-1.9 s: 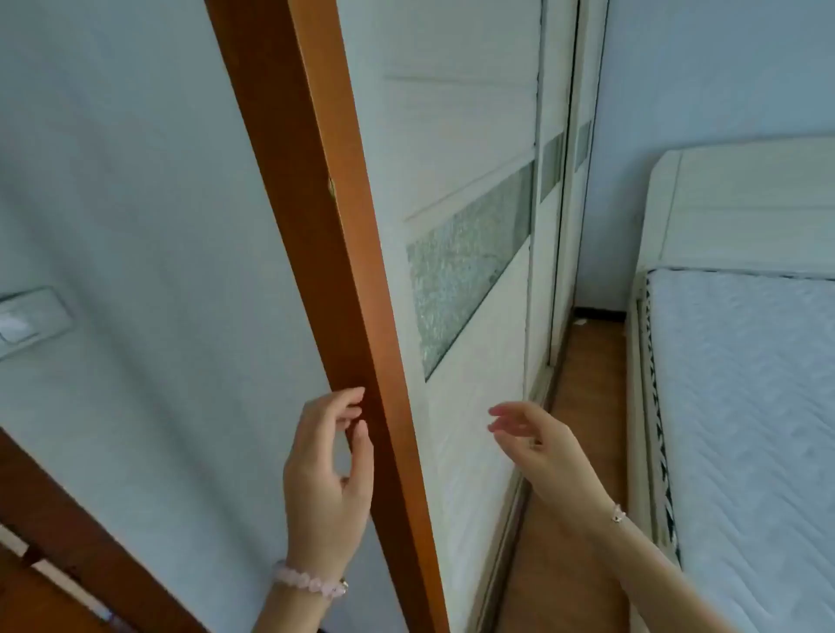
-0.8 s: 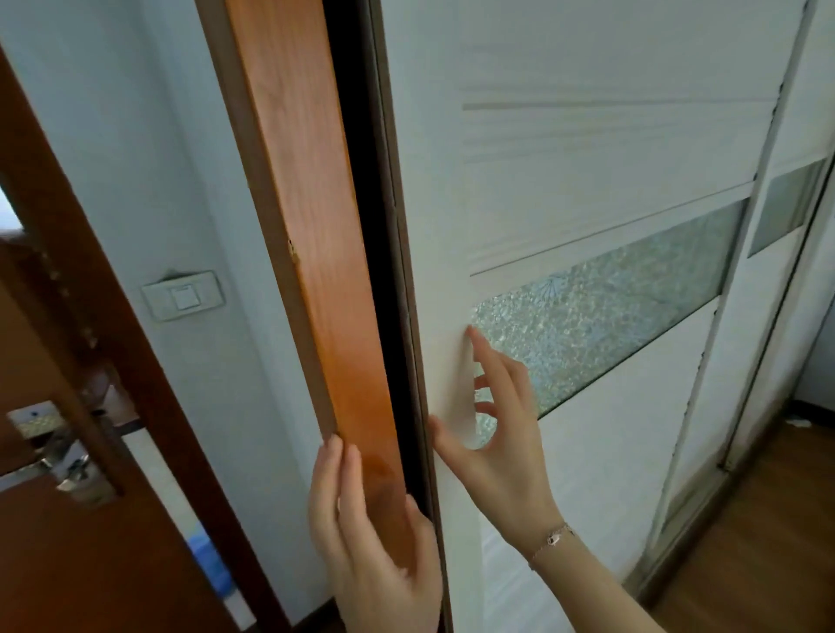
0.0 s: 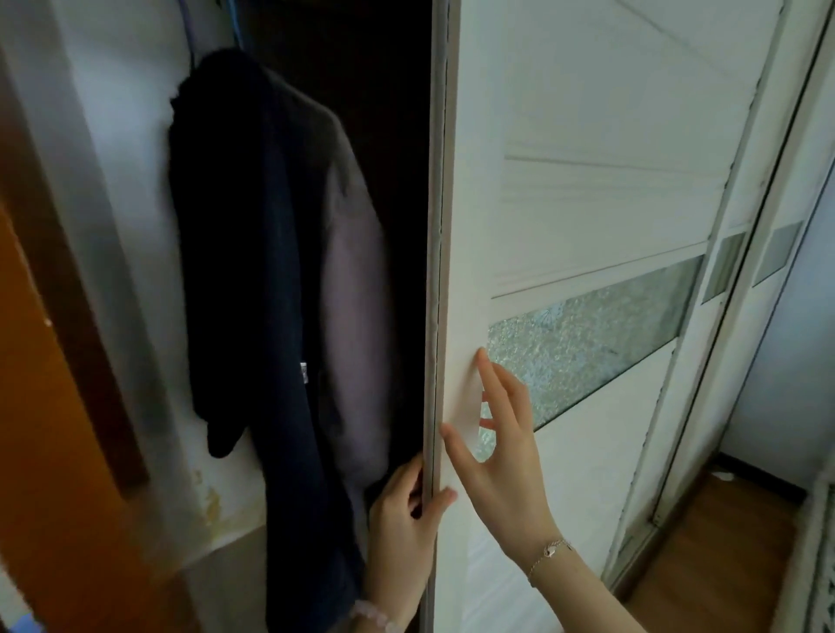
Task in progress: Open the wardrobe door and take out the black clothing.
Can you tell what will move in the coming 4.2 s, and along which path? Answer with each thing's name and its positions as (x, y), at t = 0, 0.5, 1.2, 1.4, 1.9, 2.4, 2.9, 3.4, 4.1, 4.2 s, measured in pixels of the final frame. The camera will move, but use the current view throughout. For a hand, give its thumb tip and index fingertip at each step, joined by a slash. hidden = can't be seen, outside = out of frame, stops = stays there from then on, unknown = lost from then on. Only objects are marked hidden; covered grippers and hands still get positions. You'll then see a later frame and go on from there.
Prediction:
white sliding wardrobe door: (594, 339) (647, 307) (684, 283) (690, 278) (716, 269) (744, 63) stops
black pants on purple hanger: hidden (463, 299) (463, 299) (463, 299) (463, 299) (463, 299) (463, 299) (451, 238) (438, 222) (437, 217)
black Li-Ning T-shirt on blue hanger: hidden hidden (477, 243) (477, 243) (477, 243) (477, 243) (477, 243) (482, 233) (494, 226) (494, 223)
left hand: (450, 493)/(440, 446) (540, 437)/(522, 406) (609, 385)/(590, 361) (622, 375)/(604, 356) (647, 362)/(636, 348) (584, 251)/(586, 233) (476, 133)/(456, 124) (472, 151)/(465, 142) (445, 149)/(457, 139) (441, 139)/(458, 135)
right hand: (440, 426)/(477, 351) (536, 378)/(562, 326) (609, 337)/(629, 302) (621, 331)/(639, 298) (644, 318)/(660, 291) (583, 206)/(578, 180) (475, 110)/(471, 115) (471, 125)/(466, 128) (505, 98)/(502, 94) (508, 98)/(502, 88)

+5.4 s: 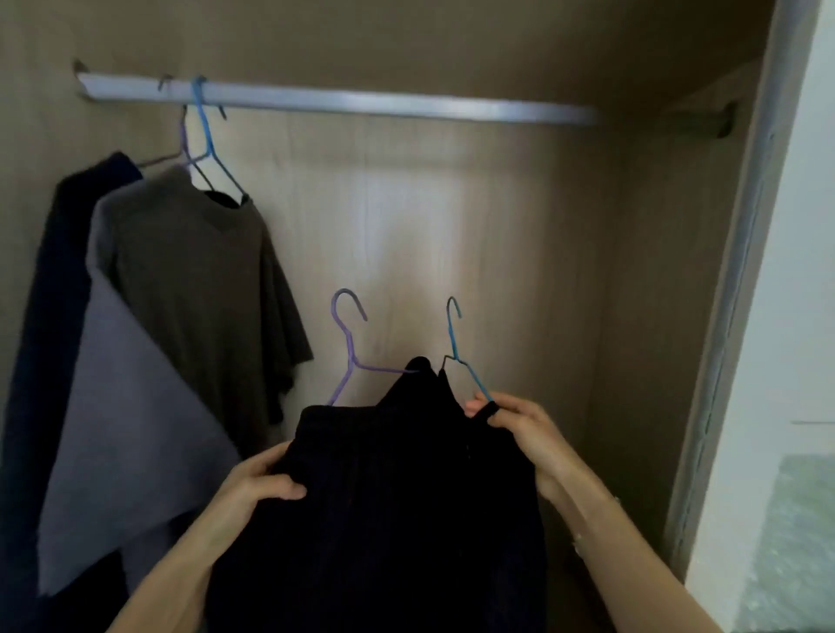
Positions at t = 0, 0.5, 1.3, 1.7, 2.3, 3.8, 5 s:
black pants on purple hanger: (352, 522) outside hidden hidden hidden hidden hidden
black Li-Ning T-shirt on blue hanger: (493, 522) outside outside hidden hidden hidden hidden
right hand: (483, 424)/(464, 403) outside outside unknown

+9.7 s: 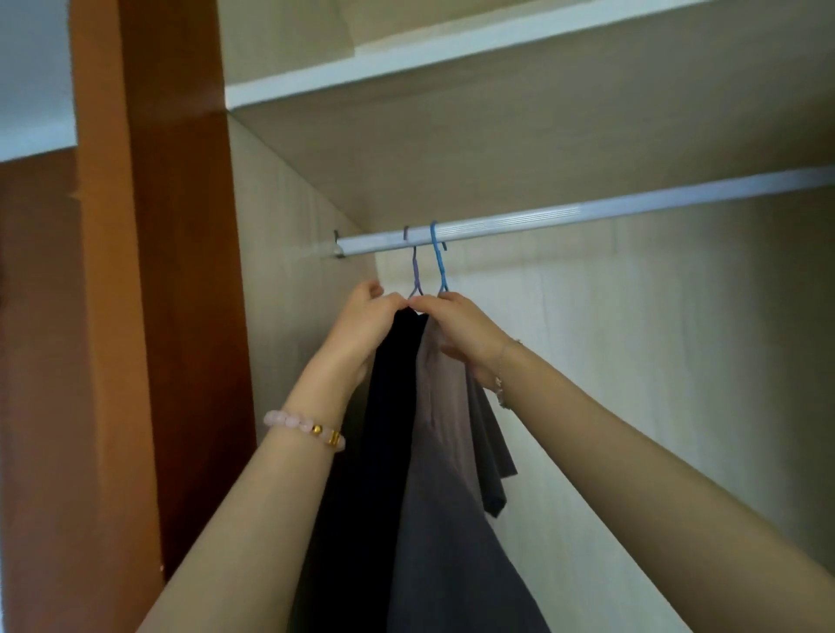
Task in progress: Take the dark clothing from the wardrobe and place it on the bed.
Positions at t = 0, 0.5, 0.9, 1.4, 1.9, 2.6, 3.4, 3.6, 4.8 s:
navy shorts on purple hanger: (372, 470) (421, 446) (414, 421) (426, 450) (425, 438) (408, 512) outside outside hidden
gray cat-print T-shirt on blue hanger: (450, 483) (499, 469) (537, 426) (566, 450) (561, 436) (571, 550) outside outside hidden
left hand: (405, 300)/(381, 280) (420, 334)/(422, 326) (394, 308)/(407, 294) (417, 317)/(419, 319) (405, 308)/(417, 298) (425, 384)/(433, 381) outside outside unknown
right hand: (404, 299)/(419, 302) (449, 321)/(448, 325) (485, 288)/(495, 286) (529, 315)/(518, 317) (543, 310)/(508, 303) (595, 477)/(540, 457) outside outside unknown

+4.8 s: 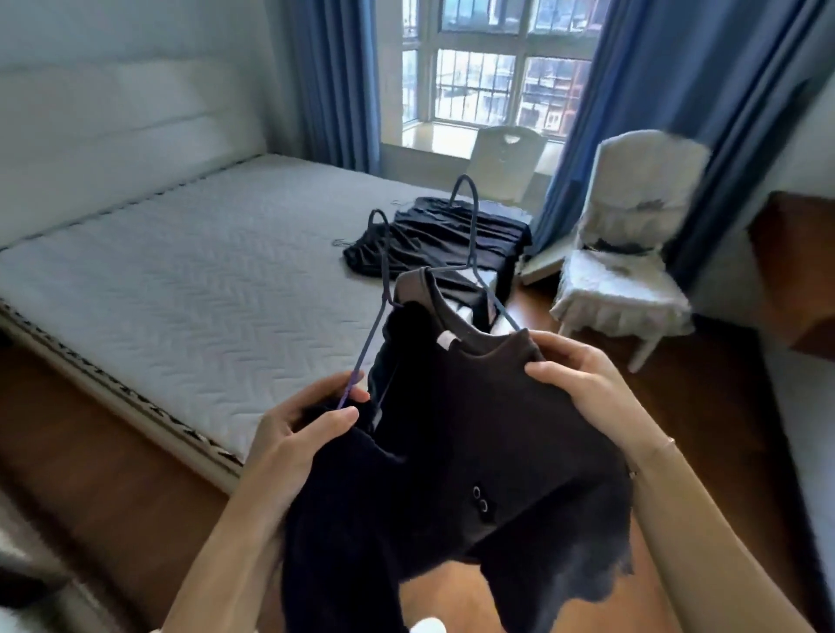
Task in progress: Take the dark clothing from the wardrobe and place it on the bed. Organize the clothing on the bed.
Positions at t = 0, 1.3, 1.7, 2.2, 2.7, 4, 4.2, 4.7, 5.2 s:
navy shorts on purple hanger: (346, 516) (424, 349) (365, 372) (316, 383) (307, 403) stops
gray cat-print T-shirt on blue hanger: (509, 463) (558, 213) (453, 227) (363, 275) (382, 296) (387, 318) (393, 316) (400, 326) (386, 323)
left hand: (366, 408)/(374, 380) (413, 268)/(411, 278) (318, 287)/(324, 290) (228, 307)/(218, 311) (330, 342)/(332, 345) (429, 355)/(432, 363) (421, 347)/(417, 363) (438, 365)/(433, 379) (448, 376)/(445, 377)
right hand: (521, 366)/(508, 340) (543, 188)/(527, 183) (417, 187)/(411, 186) (327, 221)/(314, 220) (398, 271)/(394, 276) (467, 302)/(473, 298) (470, 285)/(477, 287) (480, 280)/(484, 283) (480, 294)/(479, 297)

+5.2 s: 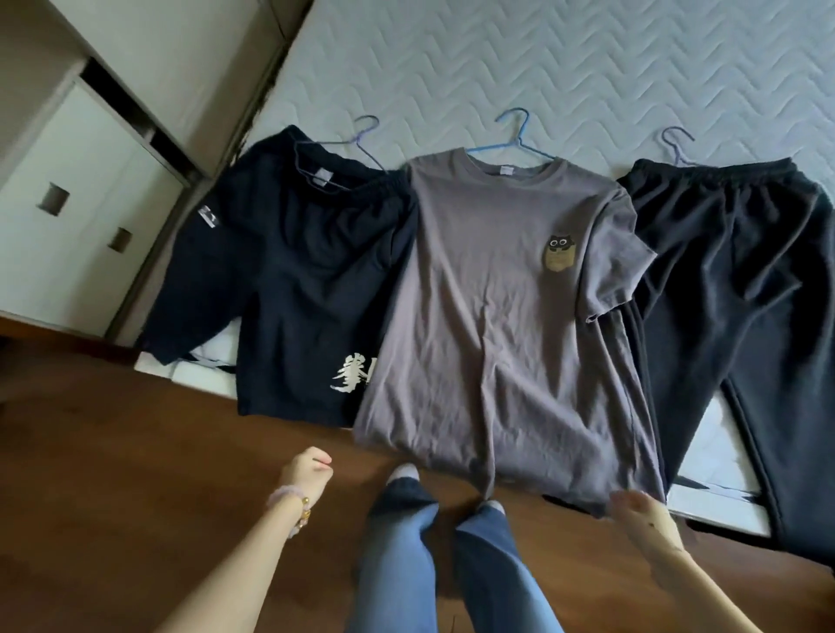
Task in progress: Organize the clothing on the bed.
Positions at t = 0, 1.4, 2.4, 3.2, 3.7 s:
left hand: (328, 472)/(333, 466) (157, 283)/(173, 294) (147, 378)/(146, 376) (303, 391)/(305, 399) (262, 357)/(273, 356)
right hand: (609, 508)/(607, 502) (192, 331)/(206, 334) (245, 398)/(244, 388) (388, 409)/(389, 399) (341, 364)/(333, 368)

